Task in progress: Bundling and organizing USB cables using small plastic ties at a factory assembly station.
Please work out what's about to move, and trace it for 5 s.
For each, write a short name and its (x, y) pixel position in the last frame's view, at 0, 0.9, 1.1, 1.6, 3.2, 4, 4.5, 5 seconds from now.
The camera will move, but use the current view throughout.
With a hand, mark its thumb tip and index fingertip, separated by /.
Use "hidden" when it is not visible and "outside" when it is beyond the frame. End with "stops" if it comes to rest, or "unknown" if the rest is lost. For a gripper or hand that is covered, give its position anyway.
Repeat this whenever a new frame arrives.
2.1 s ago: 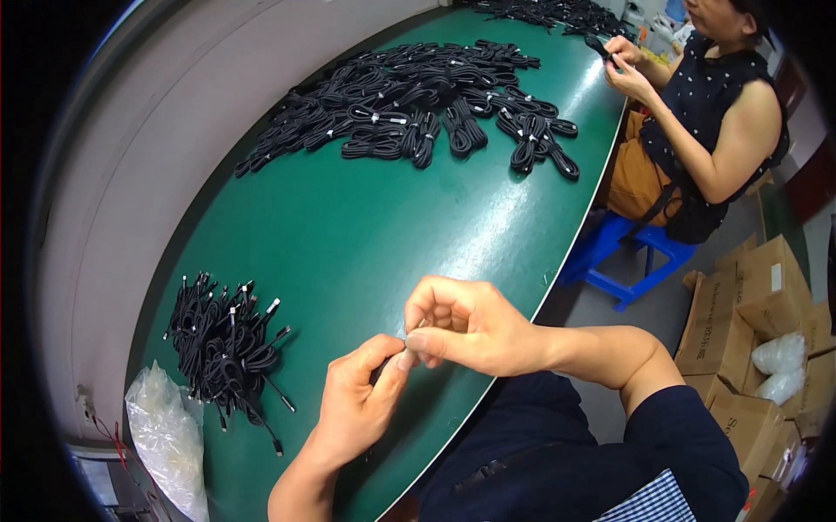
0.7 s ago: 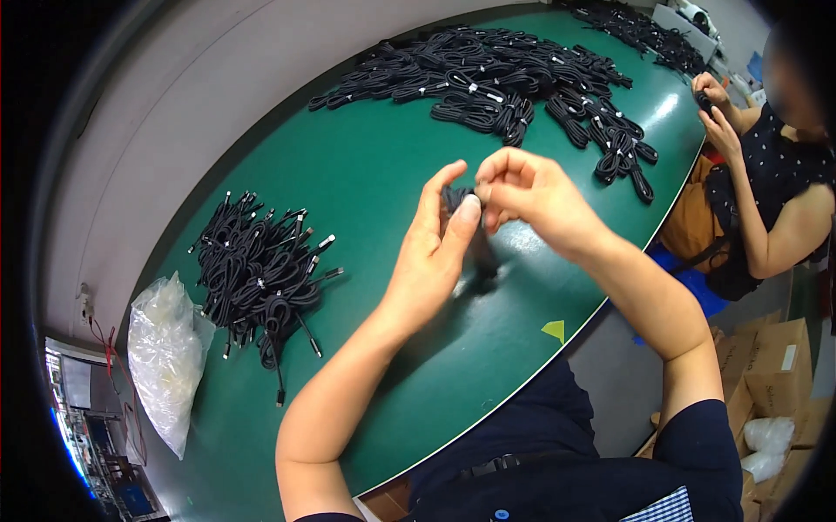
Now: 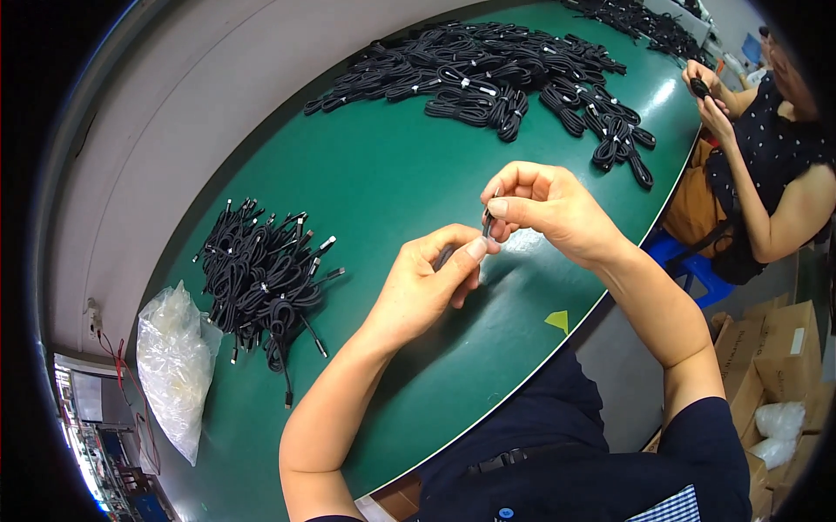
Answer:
coiled black USB cable: (457, 256) (480, 207) (473, 252) (465, 244) (297, 280) hidden hidden hidden
coiled black USB cable: (502, 110) (502, 110) (502, 110) (502, 110) (503, 111) (448, 235) (448, 273) (476, 271)
left hand: (484, 237)/(488, 260) (433, 233)/(433, 282) (450, 224)/(442, 221) (482, 239)/(464, 204) (299, 229)/(272, 194) (446, 229)/(450, 214) (460, 227)/(464, 247) (478, 253)/(482, 286)
right hand: (492, 203)/(490, 200) (499, 170)/(486, 179) (482, 200)/(474, 211) (474, 218)/(481, 204) (490, 125)/(493, 108) (474, 235)/(476, 215) (464, 279)/(465, 275) (484, 243)/(481, 245)

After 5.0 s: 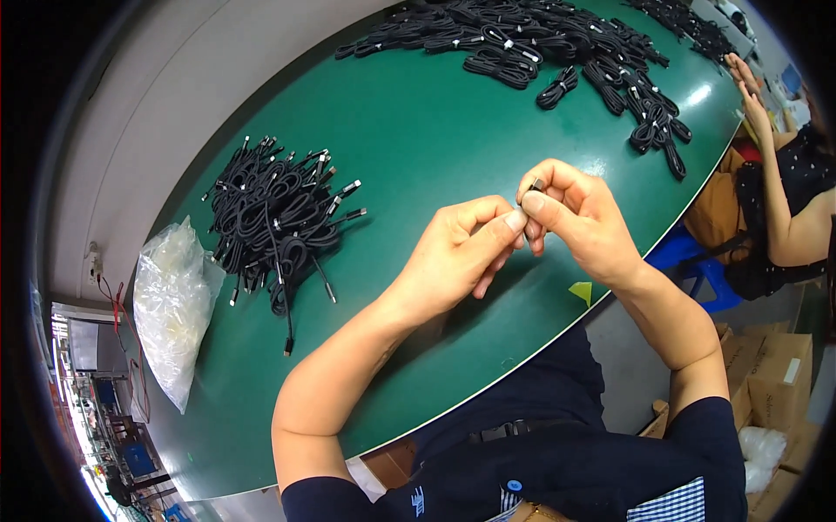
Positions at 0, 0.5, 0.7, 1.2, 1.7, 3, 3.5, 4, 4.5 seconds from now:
coiled black USB cable: (516, 222) (469, 220) (513, 185) (496, 204) (501, 228) (475, 217) hidden hidden hidden
coiled black USB cable: (558, 87) (558, 87) (558, 87) (558, 87) (558, 87) (558, 87) (536, 114) (498, 174) (517, 211)
left hand: (518, 205)/(516, 242) (443, 147)/(474, 173) (481, 185)/(457, 227) (498, 174)/(497, 168) (477, 156)/(494, 172) (478, 213)/(470, 218) (333, 152)/(318, 120) (482, 160)/(495, 167) (490, 175)/(501, 184)
right hand: (525, 196)/(520, 199) (499, 241)/(477, 216) (541, 151)/(527, 154) (511, 166)/(512, 149) (498, 212)/(503, 194) (524, 177)/(522, 177) (538, 122)/(542, 106) (498, 179)/(509, 165) (504, 194)/(510, 187)

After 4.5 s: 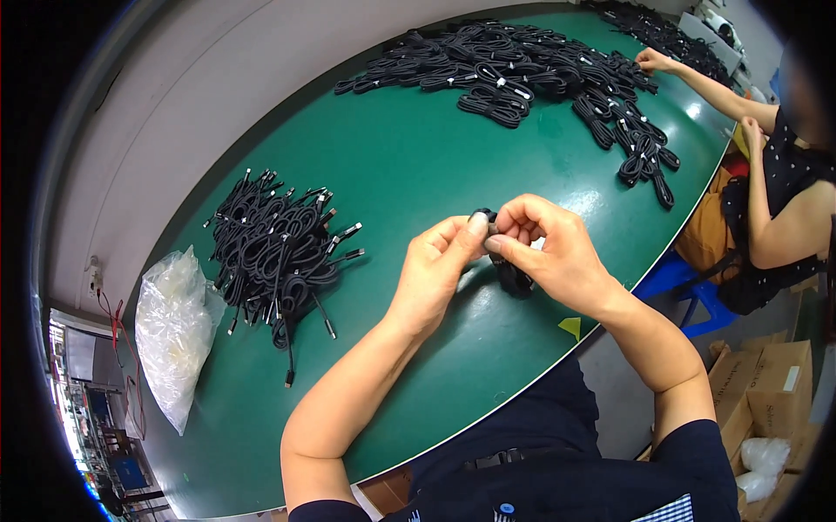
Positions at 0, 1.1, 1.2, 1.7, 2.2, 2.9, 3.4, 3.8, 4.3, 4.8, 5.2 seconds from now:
coiled black USB cable: (504, 254) (462, 323) (474, 334) (424, 257) (487, 258) (473, 306) (480, 304) (355, 229) hidden hidden hidden
coiled black USB cable: hidden hidden hidden hidden hidden (513, 94) (513, 94) (513, 94) (508, 72) (511, 201) (495, 226)
left hand: (478, 221)/(489, 228) (514, 299)/(505, 302) (520, 308)/(509, 313) (423, 188)/(438, 202) (472, 223)/(472, 208) (478, 225)/(486, 257) (507, 301)/(503, 315) (368, 225)/(357, 216) (359, 215)/(351, 168) (505, 212)/(498, 201) (505, 220)/(492, 214)
right hand: (492, 238)/(498, 230) (536, 266)/(538, 255) (547, 273)/(550, 261) (502, 274)/(487, 238) (508, 251)/(514, 233) (478, 284)/(489, 274) (520, 267)/(519, 268) (495, 141)/(497, 150) (523, 86)/(531, 86) (501, 185)/(497, 171) (502, 211)/(502, 209)

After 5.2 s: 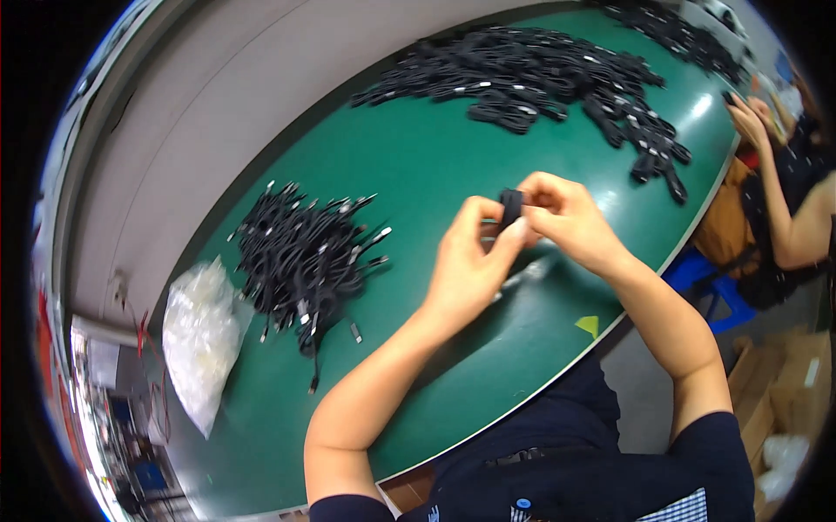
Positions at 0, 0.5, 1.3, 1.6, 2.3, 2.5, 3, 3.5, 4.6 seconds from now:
coiled black USB cable: (508, 228) (472, 303) (511, 237) (540, 238) (493, 244) (495, 240) (495, 265) (514, 291) hidden
coiled black USB cable: (543, 106) (543, 106) (543, 106) (543, 106) (543, 106) (543, 106) (543, 106) (543, 106) (563, 105)
left hand: (521, 223)/(509, 217) (506, 220)/(511, 252) (472, 209)/(496, 233) (510, 226)/(501, 228) (494, 203)/(492, 207) (505, 199)/(506, 200) (501, 213)/(505, 224) (529, 296)/(527, 311) (320, 237)/(300, 205)
right hand: (519, 214)/(519, 212) (523, 221)/(524, 225) (521, 249)/(513, 219) (529, 216)/(523, 217) (507, 234)/(511, 206) (514, 228)/(518, 203) (499, 255)/(501, 253) (547, 264)/(548, 265) (564, 113)/(570, 100)

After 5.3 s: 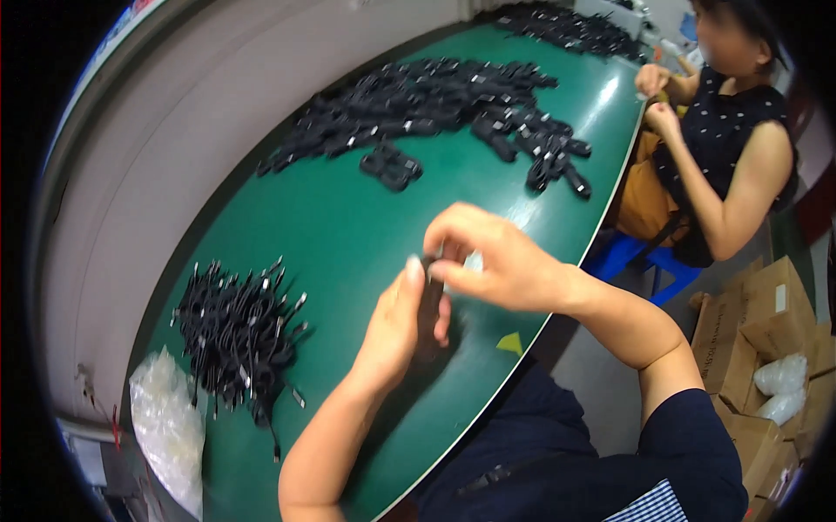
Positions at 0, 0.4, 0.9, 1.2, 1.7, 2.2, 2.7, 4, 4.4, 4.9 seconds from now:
coiled black USB cable: (430, 303) (402, 328) (420, 381) (407, 374) (418, 295) (405, 324) (388, 361) (291, 341) hidden hidden
coiled black USB cable: hidden hidden hidden hidden (543, 170) (543, 170) (543, 170) (543, 170) (510, 158) (417, 295)
left hand: (418, 262)/(451, 281) (376, 268)/(406, 278) (434, 371)/(437, 388) (399, 317)/(413, 345) (395, 309)/(395, 359) (411, 298)/(413, 285) (404, 290)/(416, 299) (297, 337)/(296, 324) (245, 310)/(235, 283) (404, 291)/(406, 290)
right hand: (442, 279)/(435, 259) (416, 310)/(415, 289) (458, 350)/(456, 342) (440, 313)/(432, 286) (436, 262)/(429, 265) (419, 290)/(415, 258) (427, 330)/(421, 319) (498, 212)/(501, 210) (504, 169)/(513, 152) (424, 308)/(429, 282)

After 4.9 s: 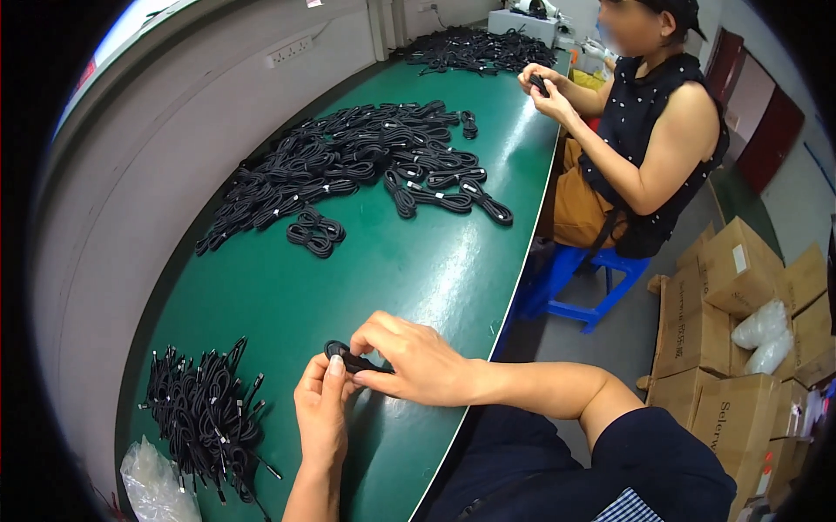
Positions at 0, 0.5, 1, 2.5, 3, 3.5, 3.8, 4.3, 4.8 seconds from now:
coiled black USB cable: (355, 361) (368, 401) (365, 437) (363, 345) (367, 365) (362, 388) (359, 400) (378, 431) (216, 420)
left hand: (341, 361)/(344, 359) (341, 366)/(350, 375) (352, 380)/(366, 408) (343, 381)/(351, 413) (357, 370)/(346, 352) (351, 361)/(368, 368) (364, 383)/(372, 392) (383, 420)/(382, 417) (194, 385)/(170, 367)
right hand: (362, 373)/(362, 349) (362, 398)/(370, 381) (369, 391)/(374, 389) (353, 344)/(345, 322) (368, 359)/(353, 334) (364, 375)/(365, 371) (383, 358)/(387, 355) (382, 399)/(384, 398) (412, 197)/(417, 188)

